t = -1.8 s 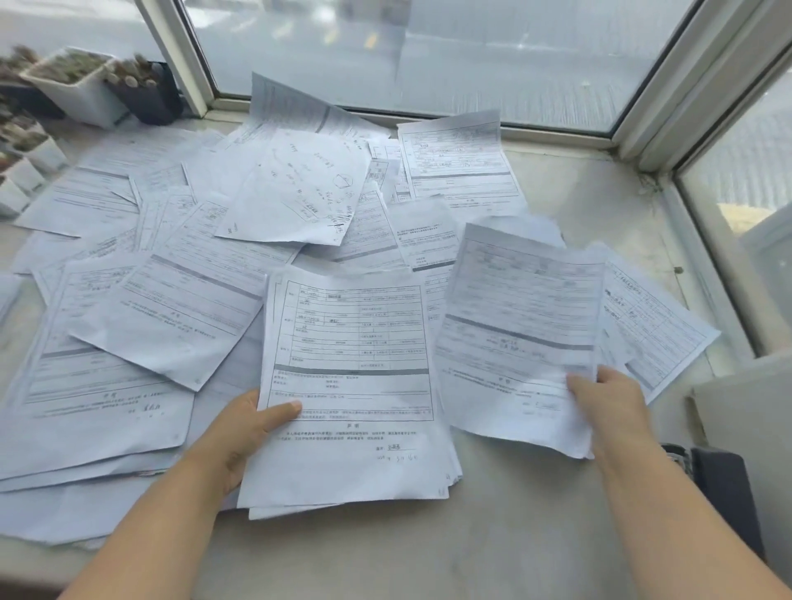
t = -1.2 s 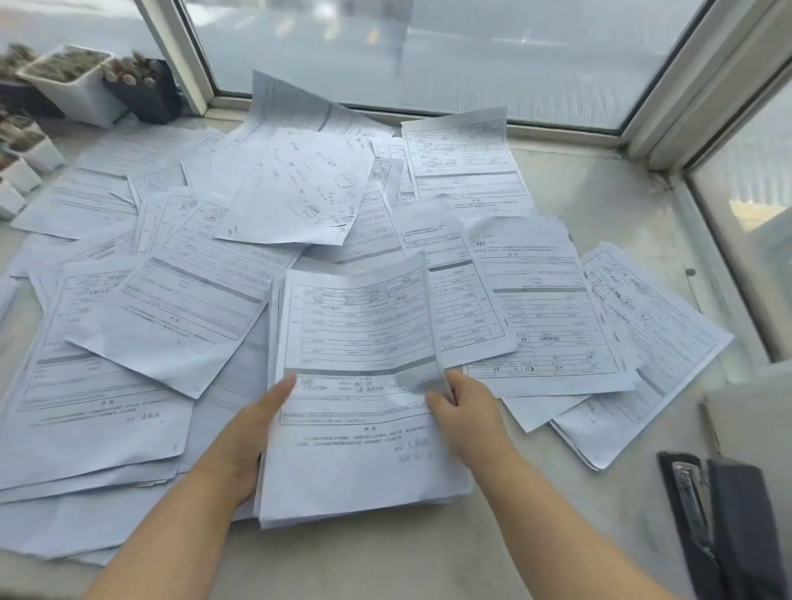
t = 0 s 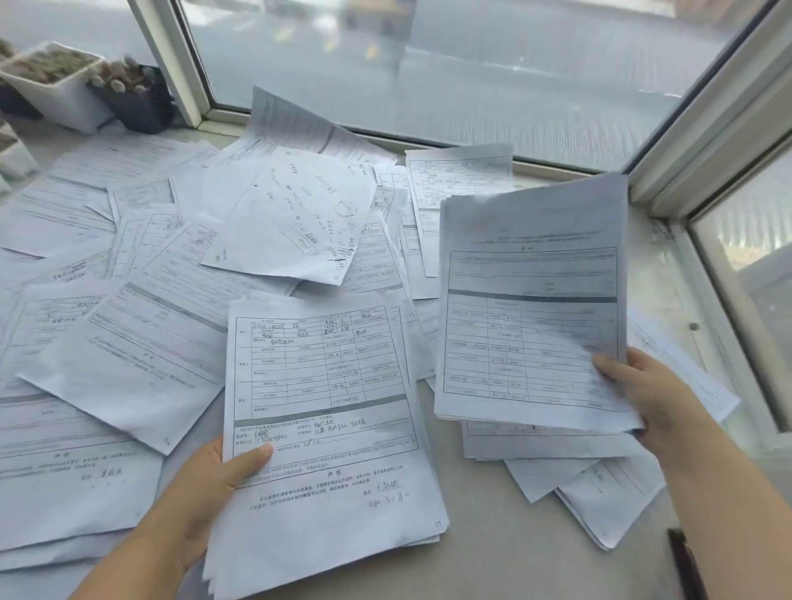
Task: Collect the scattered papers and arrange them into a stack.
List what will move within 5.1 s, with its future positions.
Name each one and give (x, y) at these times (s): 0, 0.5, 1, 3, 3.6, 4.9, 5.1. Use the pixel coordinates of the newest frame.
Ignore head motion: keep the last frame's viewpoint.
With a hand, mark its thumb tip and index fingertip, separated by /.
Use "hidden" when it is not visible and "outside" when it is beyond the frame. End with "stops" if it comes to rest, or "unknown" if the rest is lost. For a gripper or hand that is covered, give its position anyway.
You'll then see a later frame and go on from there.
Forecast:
thick stack of printed forms: (324, 439) (327, 431) (338, 456) (368, 427) (346, 450) stops
thin bundle of printed forms: (532, 307) (359, 430) (315, 446) hidden hidden hidden hidden
loose bunch of printed forms: (544, 439) (544, 439) (544, 439) (636, 254) (474, 398) (565, 353) (631, 323)
printed form with bold handwriting: hidden hidden (512, 352) (639, 245) (472, 390) (404, 387) (412, 388)
left hand: (275, 455)/(287, 438) (276, 456)/(281, 453) (289, 451)/(288, 435) (326, 437)/(331, 414) (317, 371)/(311, 346) (459, 495)/(475, 497) (508, 506)/(539, 535)
right hand: (591, 360)/(583, 349) (430, 293)/(420, 308) (267, 376)/(262, 386) (711, 222)/(694, 227) (567, 415)/(547, 407) (627, 424)/(614, 412) (659, 417)/(664, 423)

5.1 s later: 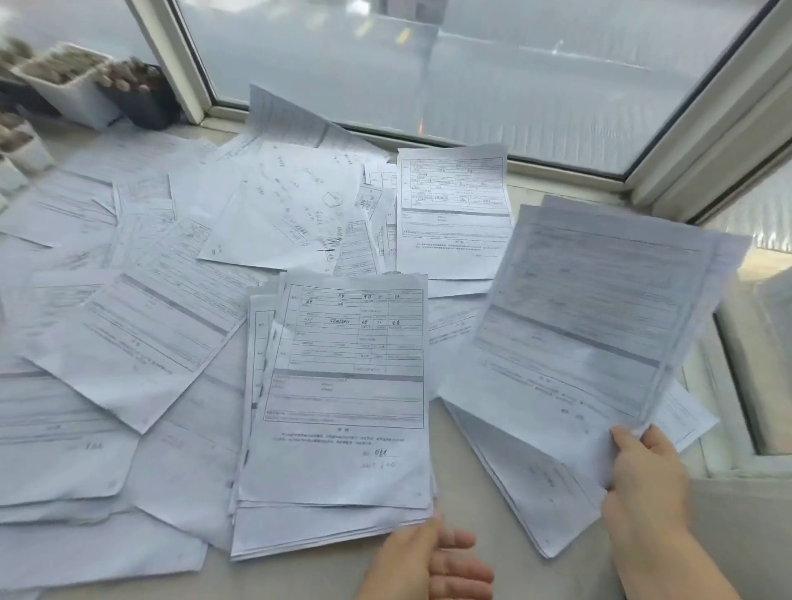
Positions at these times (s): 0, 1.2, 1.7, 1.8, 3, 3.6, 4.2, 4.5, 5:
thick stack of printed forms: (332, 433) (337, 425) (327, 428) (329, 425) (327, 434) (341, 400) (393, 425) (386, 421) (405, 414)
loose bunch of printed forms: (594, 334) (331, 413) (327, 420) (330, 417) hidden hidden hidden hidden hidden
creased printed form: (455, 328) (455, 328) (455, 328) (463, 337) (333, 420) (369, 385) (424, 403) (391, 395) hidden
small bundle of filled-in forms: (563, 464) (563, 464) (563, 464) (563, 464) (563, 464) (563, 464) (693, 345) (529, 332) (407, 398)
left hand: (444, 507)/(472, 537) (280, 413)/(271, 390) (279, 443)/(286, 416) (279, 443)/(287, 418) (241, 384)/(290, 405) (294, 417)/(309, 397) (352, 419)/(358, 396) (342, 358)/(364, 374) (375, 390)/(352, 367)
right hand: (615, 431)/(614, 437) (407, 416)/(406, 420) (522, 380)/(513, 383) (494, 349)/(489, 357) (326, 501)/(343, 497) (636, 455)/(638, 463) (686, 404)/(689, 389) (567, 376)/(562, 357) (466, 396)/(477, 379)

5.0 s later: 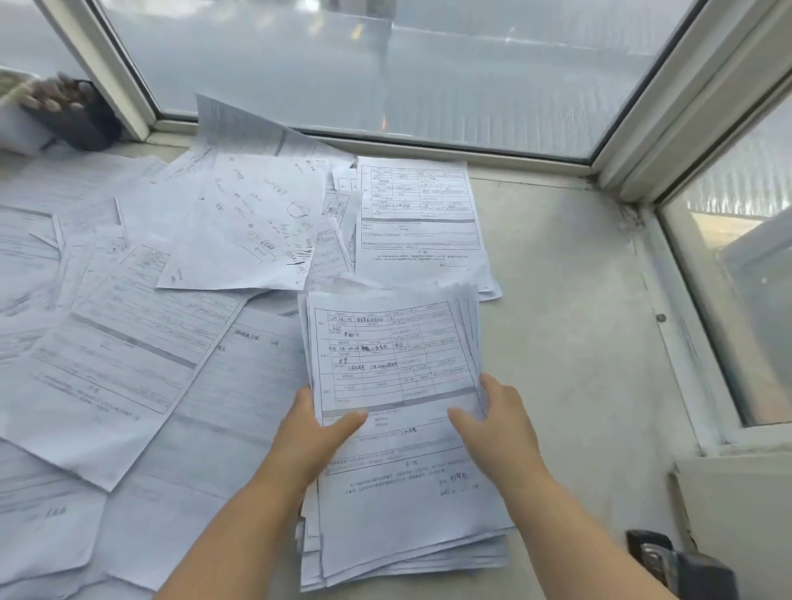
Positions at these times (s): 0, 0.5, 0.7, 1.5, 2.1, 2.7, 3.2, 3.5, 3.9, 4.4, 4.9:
thick stack of printed forms: (398, 427) (431, 391) (466, 293) (451, 326) (485, 449) (474, 427) stops
small bundle of filled-in forms: (398, 421) (435, 409) (475, 311) (454, 334) (486, 449) (474, 427) (474, 427) (474, 427) (474, 427) hidden hidden
forms with densely filled tables: (421, 225) (421, 225) (421, 225) (421, 225) (421, 225) (421, 225) (432, 222) (434, 223) (430, 221) (519, 410) (469, 433)
left hand: (364, 410)/(338, 387) (399, 460)/(403, 420) (378, 363)/(378, 339) (382, 329)/(365, 301) (414, 433)/(412, 404) (462, 312)/(443, 262) (425, 263)/(426, 261) (448, 294)/(426, 266) (410, 282)/(430, 268) (519, 508)/(496, 496) (454, 580)/(460, 559)
right hand: (459, 404)/(469, 383) (509, 394)/(482, 363) (573, 340)/(549, 305) (506, 351)/(497, 316) (546, 450)/(563, 415) (468, 442)/(475, 413) (474, 434)/(475, 410) (468, 437)/(474, 411) (464, 448)/(472, 410) (661, 391)/(623, 379) (413, 428)/(400, 424)

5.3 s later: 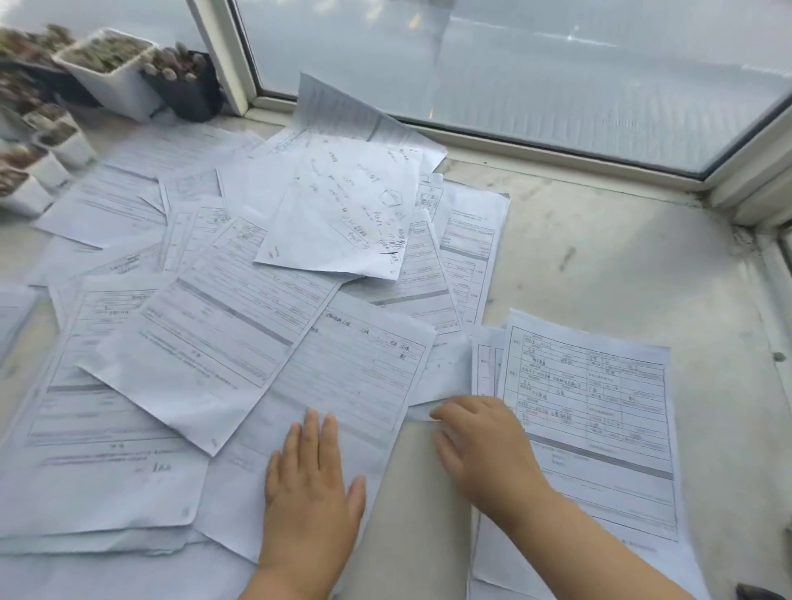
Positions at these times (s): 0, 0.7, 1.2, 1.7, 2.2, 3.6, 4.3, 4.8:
faintly printed form: (322, 421) (315, 428) (436, 336) (360, 382) (289, 294) (385, 440) (426, 470) (380, 478)
printed form with gray bar: (217, 328) (217, 328) (217, 328) (217, 328) (217, 328) (426, 423) (463, 433) (437, 444)
signed printed forms: (105, 433) (105, 433) (105, 433) (105, 433) (105, 433) (105, 433) (109, 394) (119, 399)
left hand: (359, 467)/(324, 430) (343, 495)/(322, 434) (273, 547)/(282, 472) (183, 460)/(180, 436) (236, 402)/(246, 377) (352, 569)/(334, 471) (109, 519)/(116, 469) (155, 530)/(127, 476)
right hand: (439, 440)/(430, 435) (394, 338)/(384, 329) (547, 400)/(537, 384) (461, 449)/(444, 425) (316, 357)/(289, 350) (434, 467)/(431, 455) (476, 501)/(462, 482) (433, 501)/(417, 484)

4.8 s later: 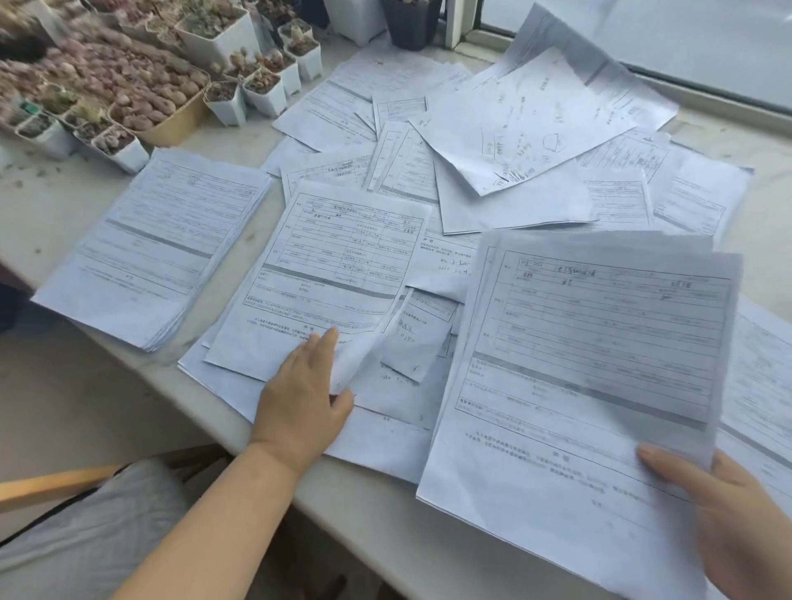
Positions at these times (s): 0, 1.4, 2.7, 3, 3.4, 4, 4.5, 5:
faintly printed form: (582, 414) (557, 452) hidden hidden hidden hidden hidden hidden
printed form with gray bar: (594, 414) (567, 454) hidden hidden hidden hidden hidden hidden
signed printed forms: (322, 282) (514, 127) (573, 296) (782, 346) (777, 506) outside stops
uneven bunch of printed forms: hidden (368, 329) (368, 329) (368, 329) (368, 329) (368, 329) (289, 283) (277, 284)
left hand: (345, 394)/(328, 344) (427, 200)/(426, 207) (538, 324)/(534, 300) (708, 317)/(715, 262) (672, 462)/(659, 418) (432, 408)/(399, 339) (319, 376)/(336, 353) (333, 331)/(316, 360)
right hand: (634, 456)/(612, 435) (634, 483)/(611, 452) (685, 366)/(666, 340) outside outside (591, 419)/(583, 391) (443, 365)/(442, 360) (436, 354)/(444, 373)

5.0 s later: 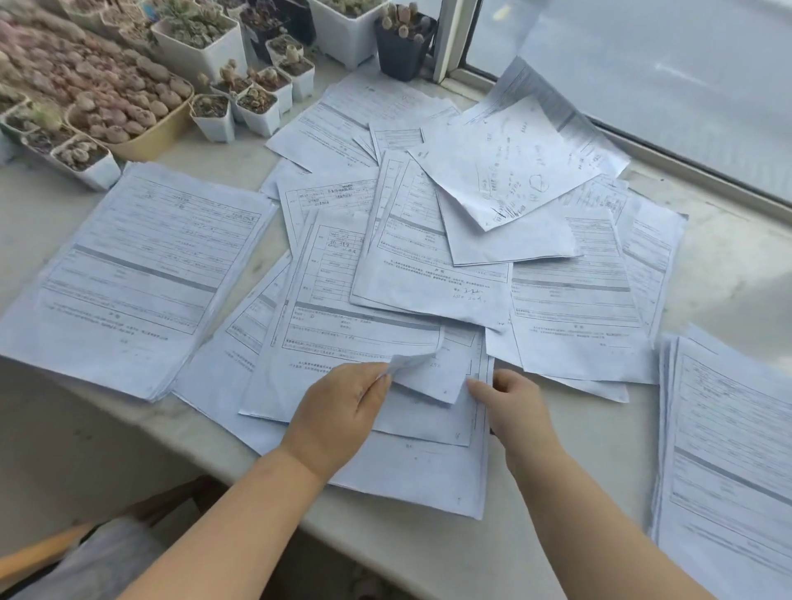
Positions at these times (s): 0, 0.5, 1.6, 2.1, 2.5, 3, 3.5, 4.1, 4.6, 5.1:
uneven bunch of printed forms: (359, 340) (375, 339) (419, 441) (529, 595) outside (778, 446) outside outside (750, 372) outside
left hand: (386, 375)/(372, 406) (411, 384)/(431, 367) (311, 408)/(278, 372) (316, 496)/(319, 468) (445, 403)/(477, 397) (487, 387)/(485, 376) (596, 360)/(516, 306) (541, 345)/(549, 320) (558, 327)/(559, 316) (675, 406)/(687, 371)
right hand: (469, 387)/(480, 405) (493, 400)/(489, 392) (469, 464)/(453, 439) (562, 522)/(520, 498) outside/(679, 401) (773, 424)/(668, 388) (689, 414)/(659, 360) (745, 341)/(716, 307) (699, 350)/(706, 326) outside

